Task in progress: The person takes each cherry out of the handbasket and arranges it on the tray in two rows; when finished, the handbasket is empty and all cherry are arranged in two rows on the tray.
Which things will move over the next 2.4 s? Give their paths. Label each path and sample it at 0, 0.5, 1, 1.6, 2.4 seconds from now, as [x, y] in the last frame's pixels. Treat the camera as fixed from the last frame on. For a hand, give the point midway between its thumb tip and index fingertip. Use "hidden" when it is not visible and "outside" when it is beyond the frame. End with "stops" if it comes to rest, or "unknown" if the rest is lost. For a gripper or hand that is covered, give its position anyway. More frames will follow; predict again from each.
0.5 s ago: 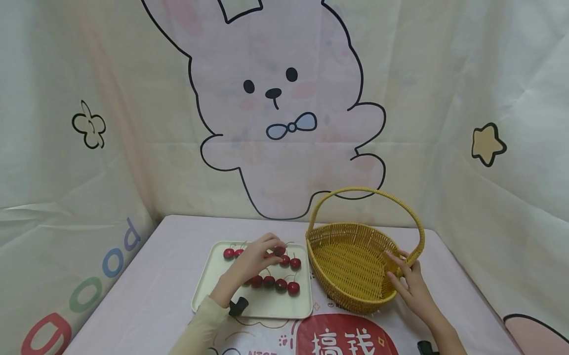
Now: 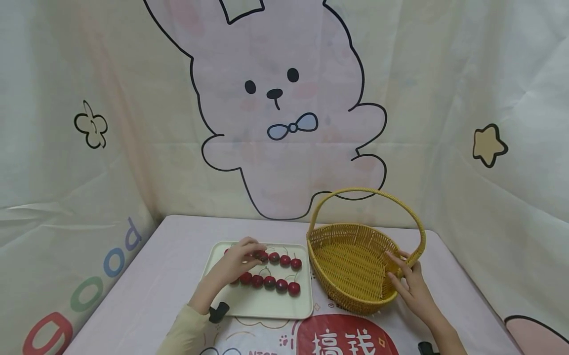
red cherry: [259, 254] [239, 262] [225, 267] [221, 272] [222, 276]
left hand: [267, 259] [246, 266] [231, 271] [227, 276] [229, 282]

